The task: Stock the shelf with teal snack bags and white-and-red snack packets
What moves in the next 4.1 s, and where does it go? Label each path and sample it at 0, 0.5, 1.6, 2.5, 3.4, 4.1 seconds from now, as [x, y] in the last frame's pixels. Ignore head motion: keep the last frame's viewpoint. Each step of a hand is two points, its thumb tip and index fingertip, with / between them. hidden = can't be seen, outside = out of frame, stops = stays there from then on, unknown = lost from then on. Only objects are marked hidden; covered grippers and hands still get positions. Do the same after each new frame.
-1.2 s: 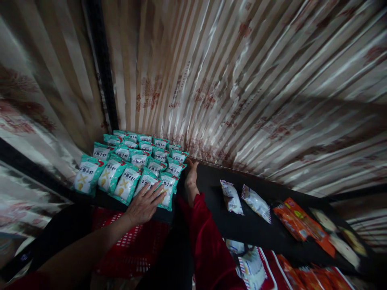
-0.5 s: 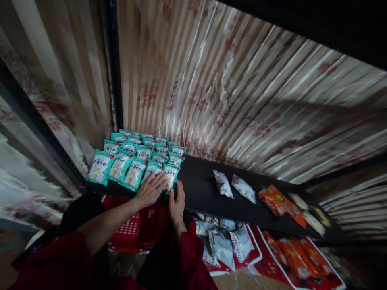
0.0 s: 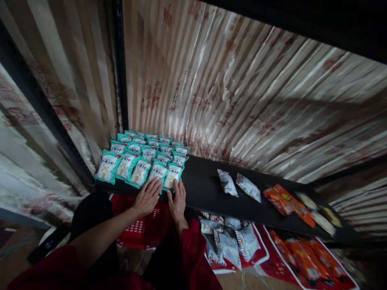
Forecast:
left hand: [159, 197]/[164, 185] [149, 190]/[152, 178] [146, 165]/[149, 154] [147, 173]/[148, 163] [151, 151]/[153, 144] [152, 148]/[154, 141]
right hand: [170, 190]/[175, 180] [167, 190]/[175, 180] [151, 158]/[151, 150] [147, 154]/[148, 147] [153, 149]/[156, 142] [155, 146]/[157, 140]

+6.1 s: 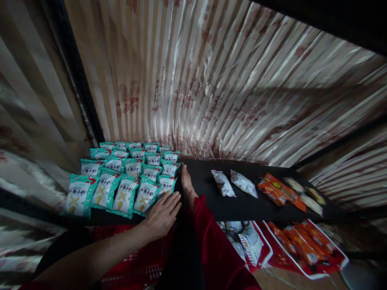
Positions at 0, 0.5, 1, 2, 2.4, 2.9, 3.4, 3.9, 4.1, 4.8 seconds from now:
left hand: [176, 217]/[181, 205] [172, 220]/[178, 207] [174, 219]/[179, 206] [148, 228]/[152, 210] [138, 225]/[140, 208] [133, 216]/[131, 200] [150, 219]/[156, 204] [154, 218]/[158, 203] [157, 215]/[163, 202] [160, 214]/[165, 201]

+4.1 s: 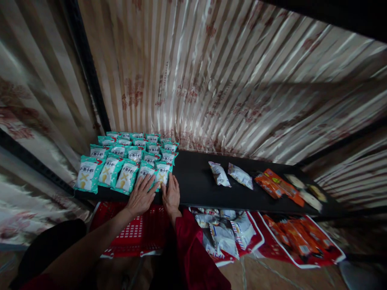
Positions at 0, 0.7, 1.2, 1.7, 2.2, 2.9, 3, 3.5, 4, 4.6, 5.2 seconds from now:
left hand: [154, 194]/[160, 183] [157, 194]/[161, 183] [157, 194]/[162, 184] [157, 195]/[162, 182] [156, 194]/[161, 182] [146, 190]/[149, 178] [133, 185]/[131, 171] [110, 176]/[101, 164] [147, 200]/[153, 188] [210, 248]/[210, 239] outside/[244, 286]
right hand: [163, 184]/[169, 173] [166, 184]/[170, 175] [165, 183]/[169, 174] [168, 183]/[171, 175] [167, 183]/[170, 174] [166, 183]/[170, 174] [166, 183]/[170, 174] [164, 184]/[168, 174] [169, 185]/[173, 176] [242, 230]/[234, 220] [262, 251]/[252, 242]

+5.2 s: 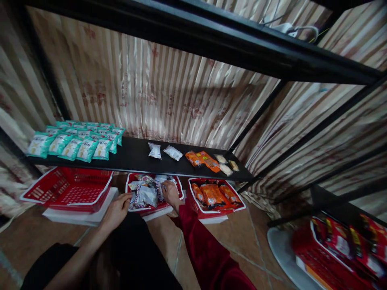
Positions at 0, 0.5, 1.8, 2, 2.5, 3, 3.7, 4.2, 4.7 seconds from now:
left hand: [128, 200]/[133, 197] [147, 206]/[151, 204] [148, 196]/[154, 194] [147, 198]/[152, 199] [147, 208]/[152, 208] [147, 206]/[150, 207] [146, 207]/[149, 208] [147, 206]/[149, 207] [142, 208]/[144, 210]
right hand: [164, 188]/[161, 185] [171, 199]/[169, 194] [166, 194]/[164, 182] [166, 194]/[164, 182] [165, 195]/[163, 183] [164, 196]/[163, 184] [163, 198]/[163, 185] [164, 197]/[163, 185] [161, 200]/[161, 190]

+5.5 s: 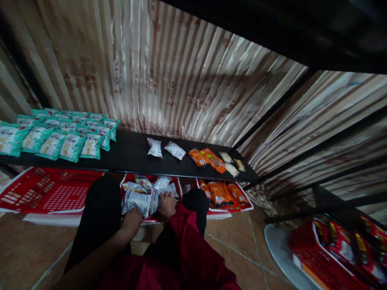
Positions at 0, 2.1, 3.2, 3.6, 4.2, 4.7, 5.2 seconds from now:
white-and-red snack packet: [139, 202] [143, 193] [142, 166] [142, 164] [141, 162] [138, 160] [133, 156]
left hand: [138, 219]/[140, 221] [147, 192]/[144, 192] [133, 166]/[139, 170] [133, 162]/[138, 169] [132, 161]/[136, 165] [132, 161]/[133, 164] [127, 159]/[132, 164]

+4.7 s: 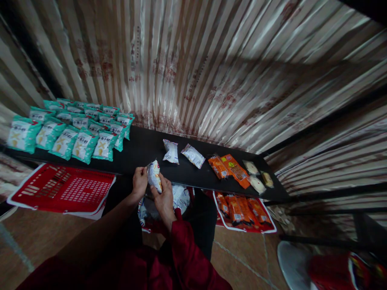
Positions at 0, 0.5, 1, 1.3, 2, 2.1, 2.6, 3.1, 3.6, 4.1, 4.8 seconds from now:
white-and-red snack packet: [154, 176] [150, 173] [148, 168] [146, 169] [141, 175] [141, 175] [143, 165] [138, 152] [143, 143] [146, 138] [146, 140]
left hand: [145, 168]/[146, 170] [141, 167]/[146, 171] [145, 163]/[147, 167] [147, 165]/[146, 167] [143, 166]/[146, 165] [143, 167]/[145, 166] [143, 164]/[142, 161] [138, 149]/[137, 150] [140, 143]/[138, 141] [140, 141]/[140, 137] [134, 131]/[133, 127]
right hand: [154, 187]/[159, 173] [149, 186]/[155, 169] [147, 182]/[148, 169] [148, 183]/[146, 170] [152, 162]/[149, 164] [152, 161]/[150, 164] [151, 153]/[150, 158] [143, 152]/[143, 153] [144, 146]/[147, 146] [147, 141]/[151, 142] [148, 141]/[152, 142]

